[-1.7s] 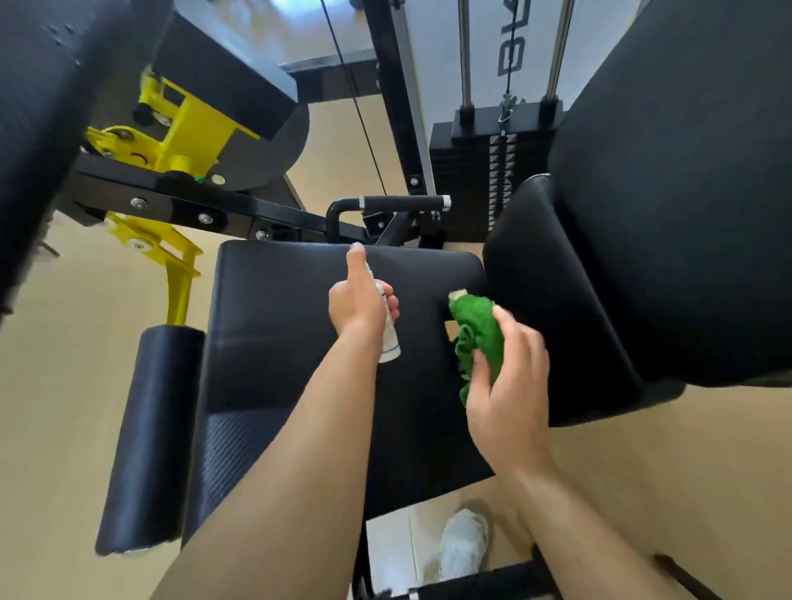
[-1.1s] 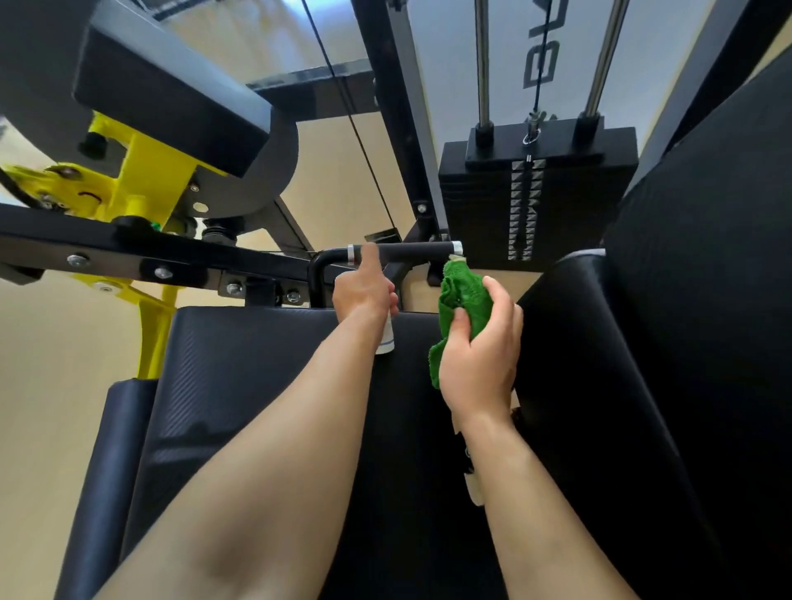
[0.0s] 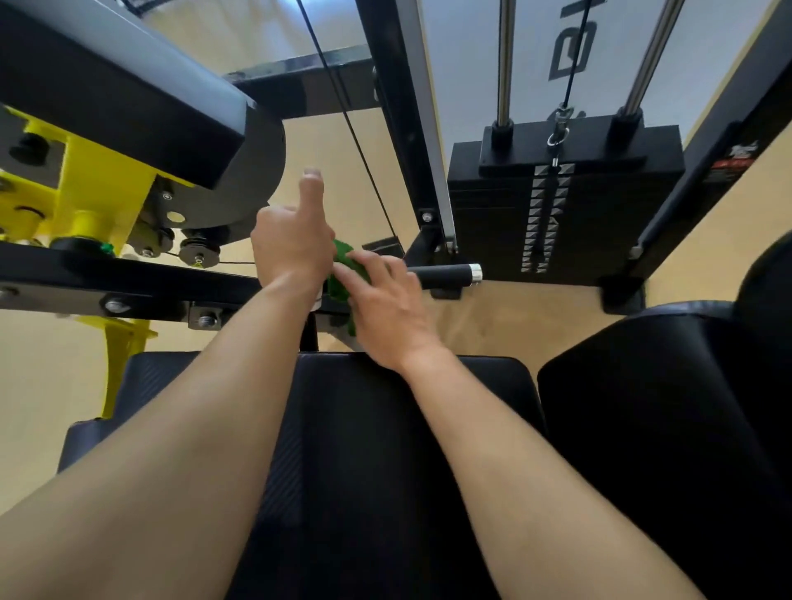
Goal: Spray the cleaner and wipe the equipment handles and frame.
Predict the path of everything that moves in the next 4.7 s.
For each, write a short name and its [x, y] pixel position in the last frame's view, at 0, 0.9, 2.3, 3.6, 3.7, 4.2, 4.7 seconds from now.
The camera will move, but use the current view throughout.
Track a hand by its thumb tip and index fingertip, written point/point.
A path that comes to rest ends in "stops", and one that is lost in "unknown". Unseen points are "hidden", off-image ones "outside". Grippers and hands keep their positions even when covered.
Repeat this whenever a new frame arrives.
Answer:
green cleaning cloth: [345, 272] [387, 295] [370, 293] hidden hidden hidden hidden
left hand: [307, 168]/[334, 233] [273, 182]/[319, 239] [291, 147]/[332, 217] unknown
right hand: [356, 303]/[335, 261] [400, 293]/[386, 294] [373, 299]/[371, 289] unknown

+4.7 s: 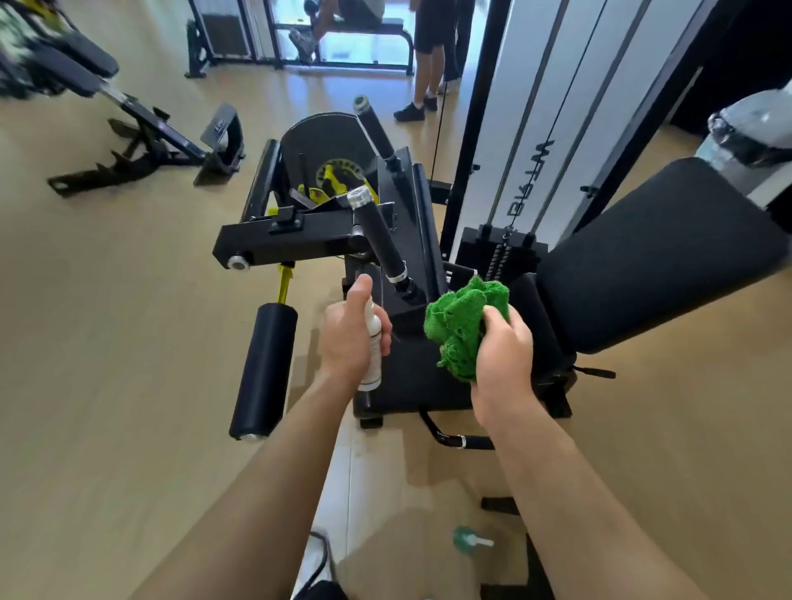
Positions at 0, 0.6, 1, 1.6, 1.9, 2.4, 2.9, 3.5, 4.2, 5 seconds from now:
green cleaning cloth: [463, 324] [417, 229] [370, 225] [363, 215] [369, 226] [380, 253] [369, 226] [407, 154] [418, 133] [367, 131]
small white spray bottle: [371, 344] [317, 302] [303, 290] [301, 279] [290, 255] [294, 255] [319, 213] [326, 162] [333, 151] [317, 144]
left hand: [366, 278]/[388, 332] [331, 252]/[336, 306] [305, 242]/[321, 287] [304, 228]/[317, 274] [297, 204]/[307, 249] [307, 204]/[309, 256] [326, 163]/[335, 208] [342, 119]/[338, 166] [345, 136]/[329, 168] [326, 129]/[320, 162]
right hand: [481, 312]/[463, 300] [431, 215]/[427, 209] [352, 241]/[389, 211] [347, 226]/[346, 206] [355, 239]/[365, 216] [368, 262]/[377, 239] [353, 243]/[371, 211] [407, 136]/[410, 136] [419, 121]/[424, 119] [380, 106]/[368, 115]

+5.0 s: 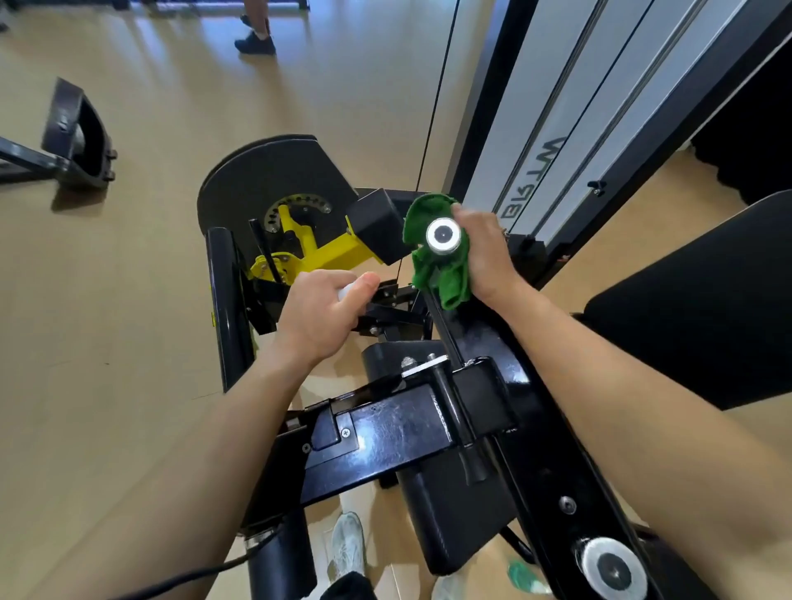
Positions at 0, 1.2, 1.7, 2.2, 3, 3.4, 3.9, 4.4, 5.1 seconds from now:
green cleaning cloth: [439, 257] [451, 280] [438, 268] [432, 264] [667, 388] [758, 513] [756, 599] [709, 496] [638, 453]
small white spray bottle: [350, 291] [359, 299] [347, 297] [348, 310] [443, 437] outside outside outside [731, 589]
left hand: [368, 267]/[359, 316] [366, 253]/[368, 309] [349, 247]/[359, 307] [350, 261]/[357, 317] [452, 357]/[462, 431] [503, 598]/outside outside [697, 565]/[725, 589] [693, 555]/[720, 564]
right hand: [452, 206]/[443, 235] [470, 242]/[450, 242] [468, 247]/[433, 251] [462, 247]/[425, 257] [715, 350]/[664, 345] [770, 494]/[744, 481] [783, 572]/[761, 571] [720, 471]/[696, 469] [639, 430]/[622, 431]

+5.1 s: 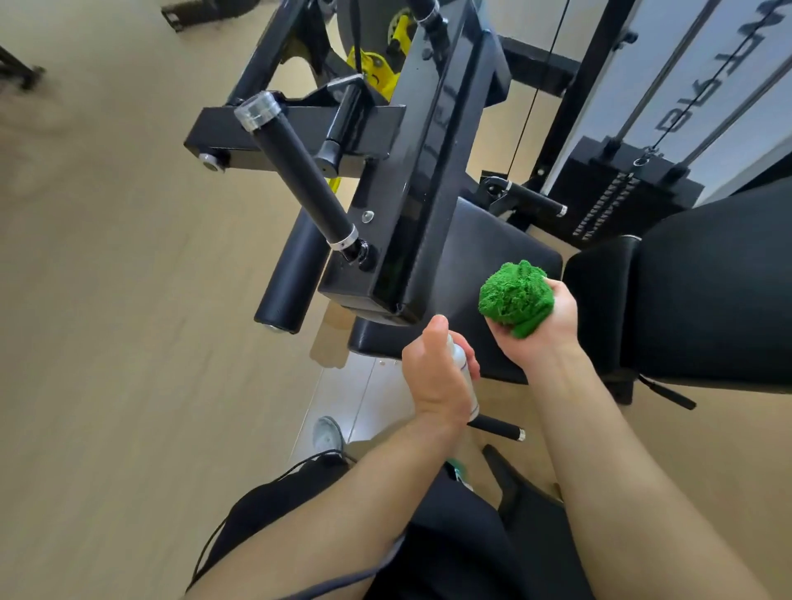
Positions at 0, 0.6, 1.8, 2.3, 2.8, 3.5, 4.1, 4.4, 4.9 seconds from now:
green cleaning cloth: [516, 297] [557, 287] [501, 58] [456, 92] [473, 54] [466, 157] [457, 191] [495, 56] [480, 106]
small white spray bottle: [463, 374] [511, 291] [487, 162] [423, 142] [397, 148] [385, 161] [408, 160] [428, 128] [443, 125]
left hand: [445, 323]/[476, 361] [473, 236]/[518, 272] [490, 61]/[512, 142] [425, 34]/[451, 126] [386, 44]/[416, 128] [379, 43]/[404, 134] [394, 52]/[424, 138] [411, 21]/[443, 107] [427, 25]/[461, 101]
right hand: [533, 278]/[511, 266] [571, 270]/[554, 264] [510, 33]/[501, 37] [453, 100]/[449, 115] [469, 65]/[475, 46] [466, 152]/[460, 149] [465, 173]/[444, 188] [488, 54]/[482, 73] [475, 88]/[466, 112]

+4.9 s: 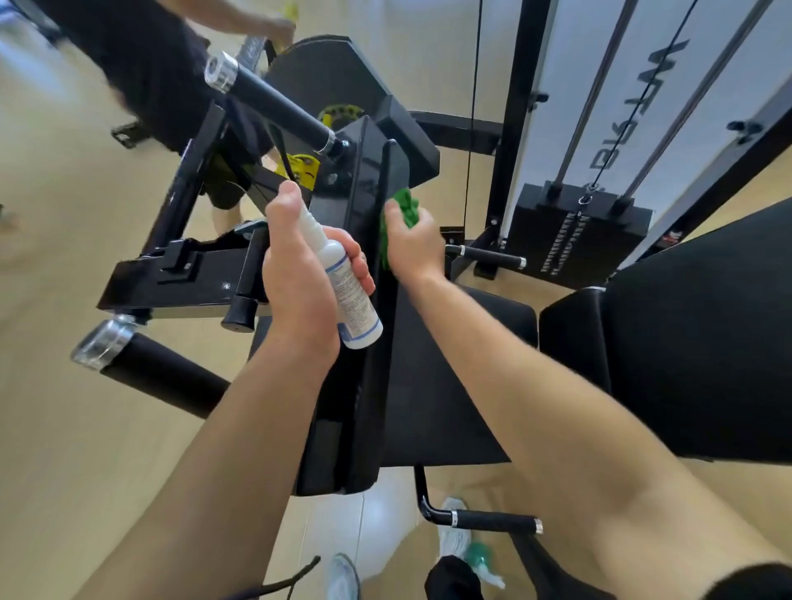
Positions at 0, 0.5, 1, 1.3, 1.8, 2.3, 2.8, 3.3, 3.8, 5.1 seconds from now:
green cleaning cloth: [400, 215] [404, 248] [375, 482] [337, 528] [310, 487] [319, 470] [311, 499] [311, 461] [329, 439] [280, 442]
small white spray bottle: [343, 285] [334, 294] [318, 436] outside [185, 499] [235, 455] [248, 458] [255, 402] [297, 346] [234, 380]
left hand: [301, 190]/[356, 260] [283, 197]/[344, 268] [293, 316]/[337, 417] [128, 545]/outside [191, 452]/[212, 504] [244, 432]/[247, 465] [252, 449]/[258, 468] [261, 382]/[265, 412] [303, 303]/[299, 348] [244, 352]/[238, 390]
right hand: [389, 202]/[388, 221] [403, 221]/[379, 236] [369, 432]/[357, 421] [350, 491]/[317, 498] [331, 466]/[305, 464] [338, 464]/[315, 451] [324, 508]/[328, 471] [329, 473]/[323, 445] [347, 448]/[341, 421] [277, 460]/[285, 402]

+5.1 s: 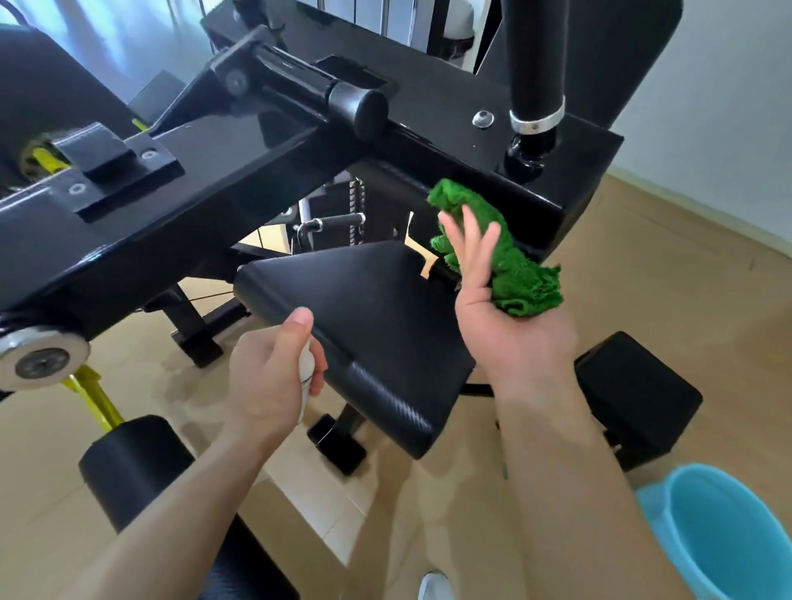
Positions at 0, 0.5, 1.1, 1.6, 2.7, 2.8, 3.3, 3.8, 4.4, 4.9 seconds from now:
green cleaning cloth: [497, 252] [461, 299] [519, 291] [565, 236] [422, 259] [459, 289] [286, 330] outside [85, 68] [168, 176]
small white spray bottle: [304, 370] [296, 386] [327, 390] [365, 380] [316, 310] [323, 324] outside outside [125, 32] [249, 126]
left hand: [296, 307]/[318, 383] [288, 323]/[312, 399] [324, 332]/[340, 402] [365, 315]/[376, 388] [313, 249]/[331, 319] [320, 263]/[336, 337] outside outside outside/[130, 66] [259, 112]/[241, 139]
right hand: [525, 251]/[454, 226] [460, 322]/[465, 279] [554, 286]/[542, 253] [578, 223]/[562, 211] [432, 243]/[421, 241] [467, 269]/[454, 252] [356, 276]/[239, 281] outside [114, 58]/[112, 48] [184, 161]/[208, 165]

